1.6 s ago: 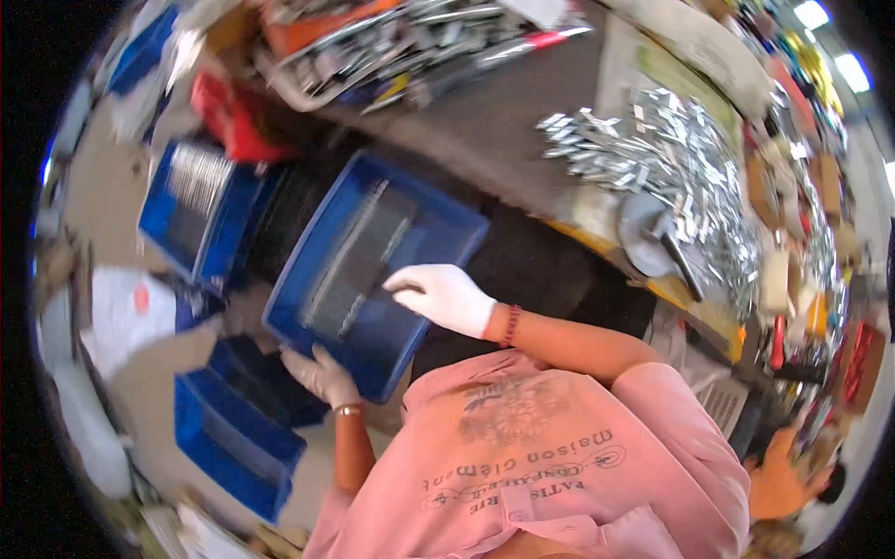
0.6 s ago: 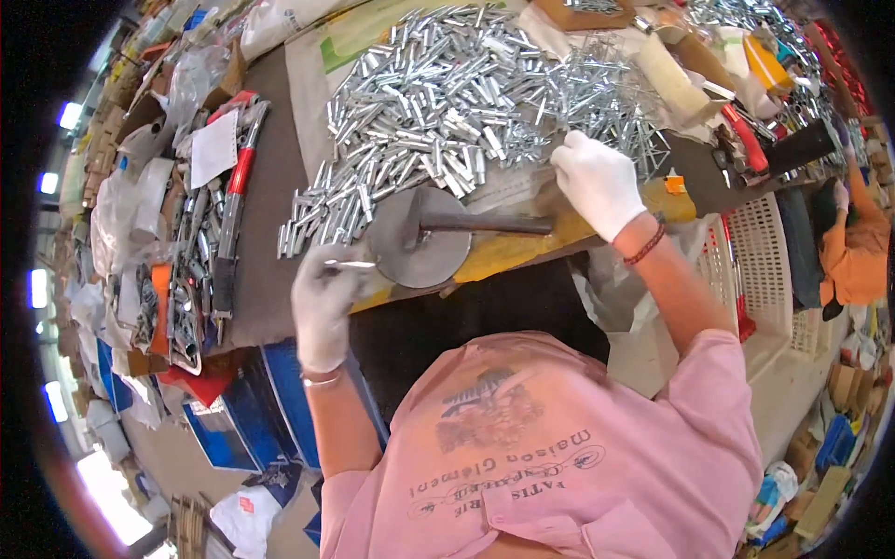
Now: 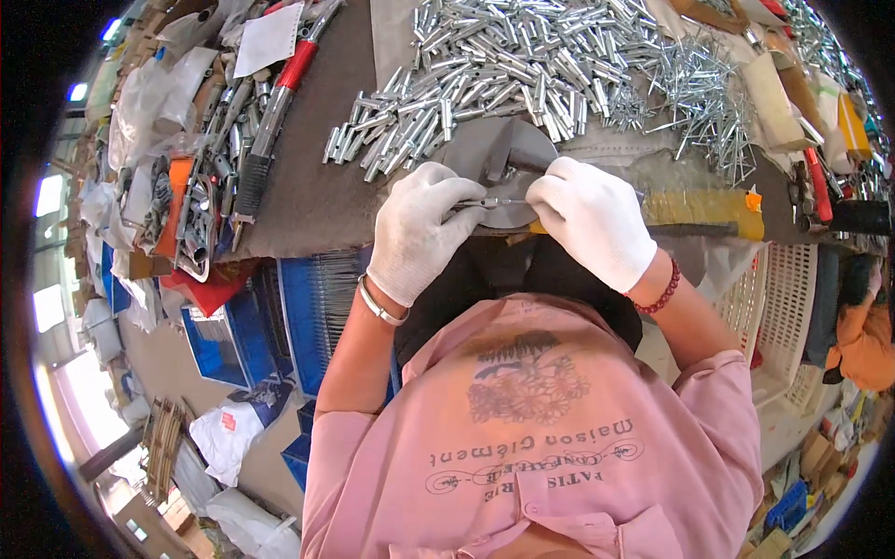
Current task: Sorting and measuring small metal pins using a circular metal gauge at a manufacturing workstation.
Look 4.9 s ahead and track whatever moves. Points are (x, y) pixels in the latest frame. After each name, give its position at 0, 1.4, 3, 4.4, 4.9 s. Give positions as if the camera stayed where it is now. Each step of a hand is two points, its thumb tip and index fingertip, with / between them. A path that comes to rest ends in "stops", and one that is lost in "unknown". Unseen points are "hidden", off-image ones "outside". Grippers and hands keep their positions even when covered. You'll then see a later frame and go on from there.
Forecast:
small hammer with dark handle: (529, 159) (529, 159) (545, 164) (559, 160) (559, 160)
silver metal sleeve: (475, 203) (483, 208) (486, 206) (489, 209) (384, 225)
thin metal rod: (515, 201) (527, 208) (532, 201) (515, 251) (425, 270)
left hand: (477, 209)/(476, 199) (476, 217)/(476, 207) (482, 215)/(481, 207) (479, 234)/(469, 192) (400, 247)/(370, 219)
right hand: (540, 205)/(540, 204) (629, 139)/(629, 136) (574, 187)/(559, 156) (531, 282)/(528, 272) (548, 230)/(526, 194)

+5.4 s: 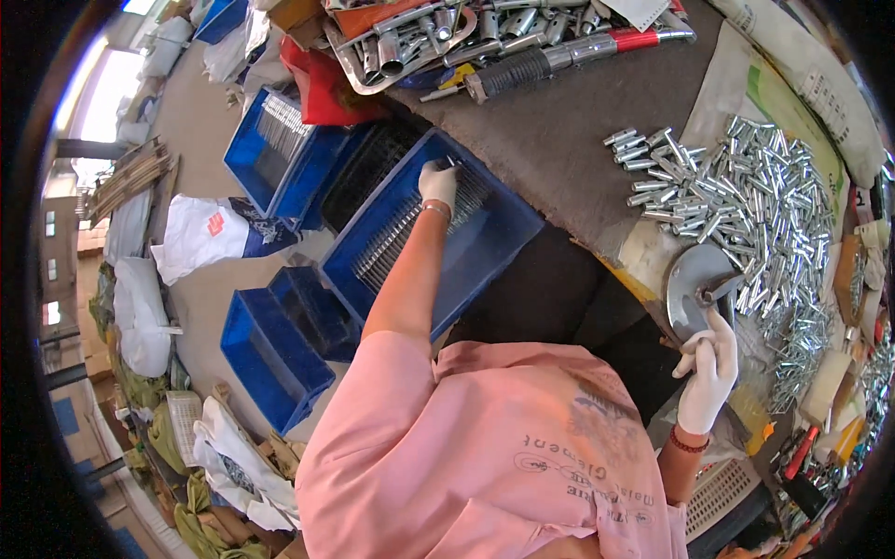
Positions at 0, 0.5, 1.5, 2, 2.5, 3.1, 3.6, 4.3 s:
silver metal sleeve: hidden hidden (612, 150) (616, 113) (632, 113) (669, 173) (671, 299) (663, 290)
left hand: (458, 167)/(445, 160) (439, 165)/(423, 159) (620, 161)/(617, 145) (607, 113)/(619, 109) (618, 108)/(629, 106) (655, 175)/(670, 167) (663, 304)/(676, 296) (652, 295)/(660, 288)
right hand: (706, 340)/(707, 310) (697, 346)/(701, 318) (678, 336)/(676, 311) (662, 316)/(657, 294) (669, 312)/(666, 289) (686, 347)/(691, 328) (767, 353)/(766, 351) (691, 325)/(691, 324)

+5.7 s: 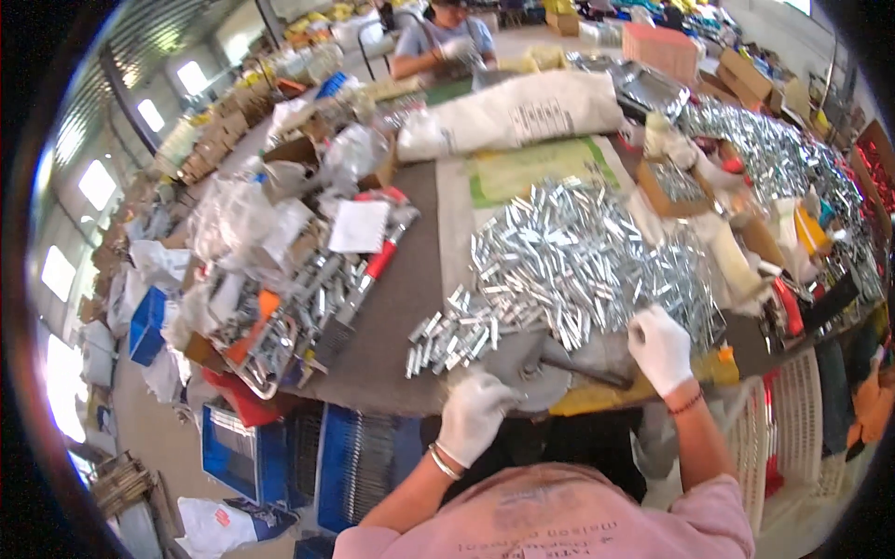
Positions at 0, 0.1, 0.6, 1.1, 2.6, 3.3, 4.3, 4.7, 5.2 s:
small hammer with dark handle: (573, 366) (573, 366) (573, 366) (573, 366) (563, 360) (572, 372) (562, 372) (567, 368) (552, 397)
right hand: (636, 330)/(637, 330) (631, 344)/(634, 347) (623, 347)/(624, 347) (539, 375)/(539, 372) (577, 375)/(575, 357) (577, 381)/(576, 361) (577, 388)/(564, 367) (589, 384)/(566, 361) (582, 410)/(553, 391)

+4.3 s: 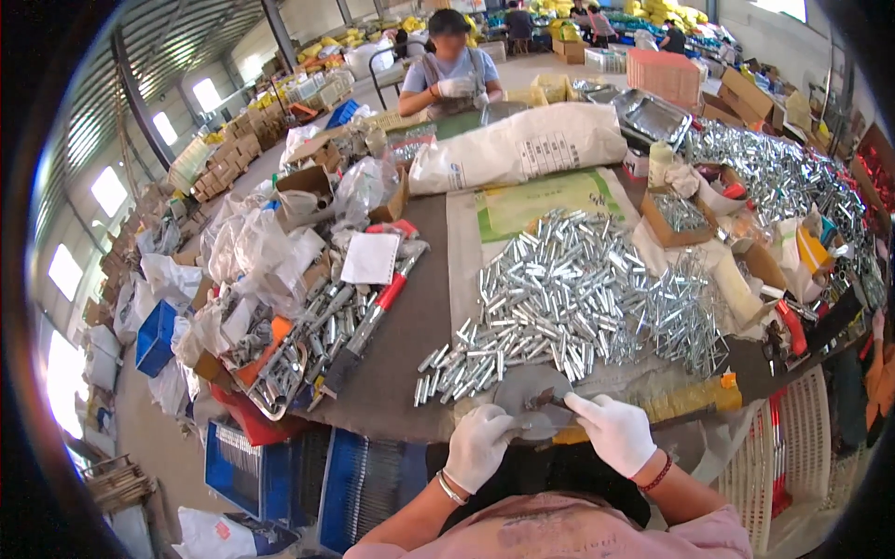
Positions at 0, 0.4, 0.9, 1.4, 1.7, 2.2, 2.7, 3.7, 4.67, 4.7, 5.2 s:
small hammer with dark handle: (566, 404) (570, 399) (555, 427) (564, 392) stops
silver metal sleeve: (515, 426) (519, 416) (520, 426) (522, 419) (526, 418) (490, 421) (375, 450) hidden hidden hidden hidden
thin metal rod: hidden hidden (543, 429) (548, 421) (543, 446) (511, 459) (388, 456) hidden hidden hidden hidden
thin metal rod: hidden hidden hidden hidden hidden hidden hidden hidden (556, 418) (552, 417) (537, 417)
left hand: (512, 432)/(512, 424) (505, 425)/(514, 421) (515, 429)/(515, 424) (516, 430)/(515, 422) (507, 437)/(508, 411) (496, 437)/(478, 410) (384, 452)/(375, 447) (425, 409)/(409, 369) (514, 425)/(515, 417) stops
right hand: (581, 419)/(568, 399) (592, 415)/(570, 393) (585, 440)/(557, 422) (566, 430)/(570, 422) (554, 464)/(551, 455) (540, 471)/(527, 440) (588, 407)/(578, 386) (568, 426)/(555, 413) (573, 417)/(569, 413) (568, 420)/(564, 417) (558, 419)/(557, 420)

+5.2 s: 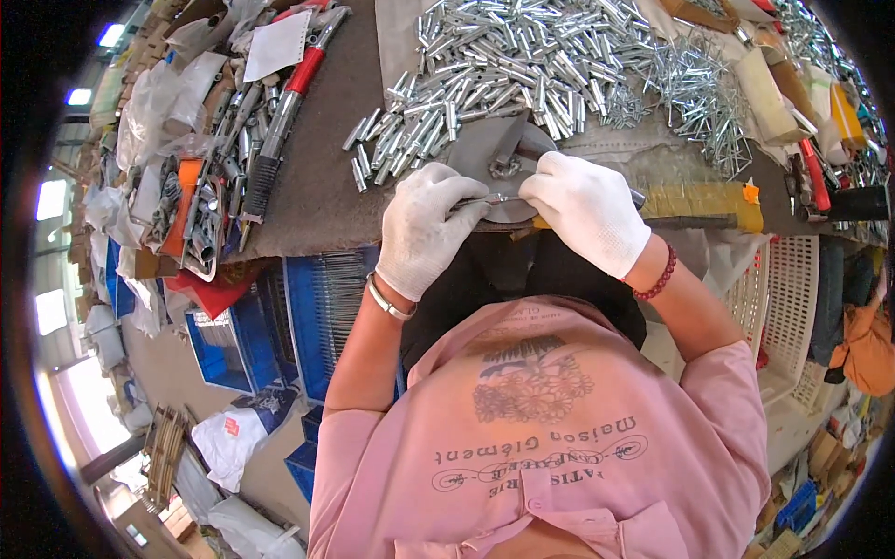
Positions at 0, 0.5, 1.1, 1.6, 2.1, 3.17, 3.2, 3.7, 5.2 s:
small hammer with dark handle: (538, 152) (538, 152) (538, 152) (538, 152) (538, 152) (540, 194) (540, 193) (545, 180) (542, 153)
silver metal sleeve: (485, 198) (491, 204) (480, 205) (485, 205) (489, 205) (489, 198) (489, 198) (492, 196) (333, 280)
thin metal rod: (512, 197) (505, 204) hidden hidden (514, 201) hidden hidden (524, 193) (349, 282)
left hand: (481, 211)/(478, 199) (481, 216)/(481, 206) (473, 216)/(476, 207) (474, 212)/(486, 209) (487, 215)/(486, 208) (485, 206)/(482, 198) (485, 207)/(482, 198) (484, 208)/(481, 198) (342, 281)/(331, 279)
right hand: (541, 200)/(539, 201) (529, 205)/(519, 202) (627, 118)/(632, 124) (566, 168)/(574, 163) (516, 199)/(516, 198) (580, 215)/(544, 185) (580, 215)/(543, 186) (577, 205)/(548, 170) (577, 188)/(557, 159)

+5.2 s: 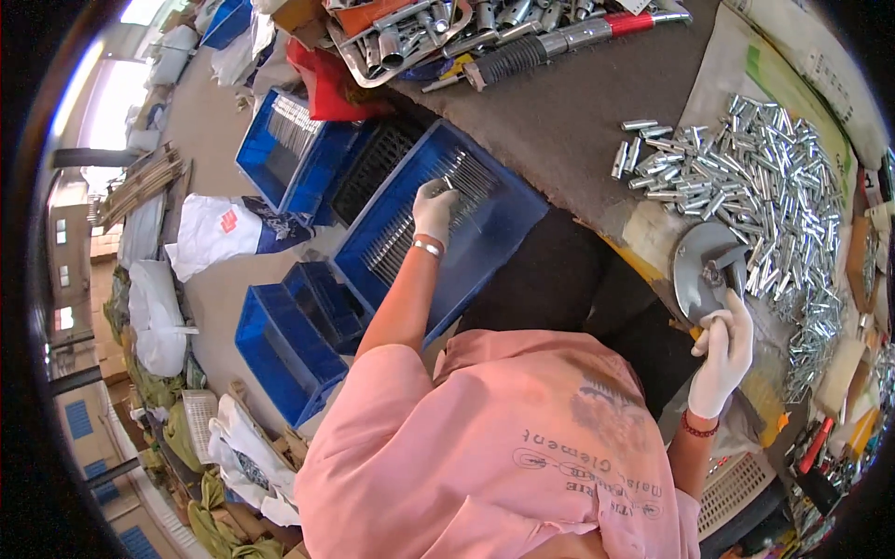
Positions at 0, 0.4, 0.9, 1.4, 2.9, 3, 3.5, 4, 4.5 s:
silver metal sleeve: (446, 183) (442, 164) hidden hidden hidden hidden hidden hidden hidden
silver metal sleeve: hidden hidden hidden (580, 144) (674, 276) (672, 278) stops
thin metal rod: hidden hidden hidden hidden (690, 292) (687, 292) (701, 307) (699, 308) (695, 302)
left hand: (455, 191)/(443, 179) (453, 168)/(440, 162) (478, 106)/(464, 93) (578, 168)/(582, 134) (663, 276)/(670, 271) (663, 276)/(672, 271) (666, 283)/(673, 278) stops
right hand: (719, 323)/(726, 292) (718, 327)/(724, 299) (709, 330)/(715, 304) (757, 356)/(761, 352) (700, 306)/(700, 305) (699, 305)/(698, 303) (770, 321)/(771, 318) (760, 315)/(762, 313) (703, 301)/(709, 301)

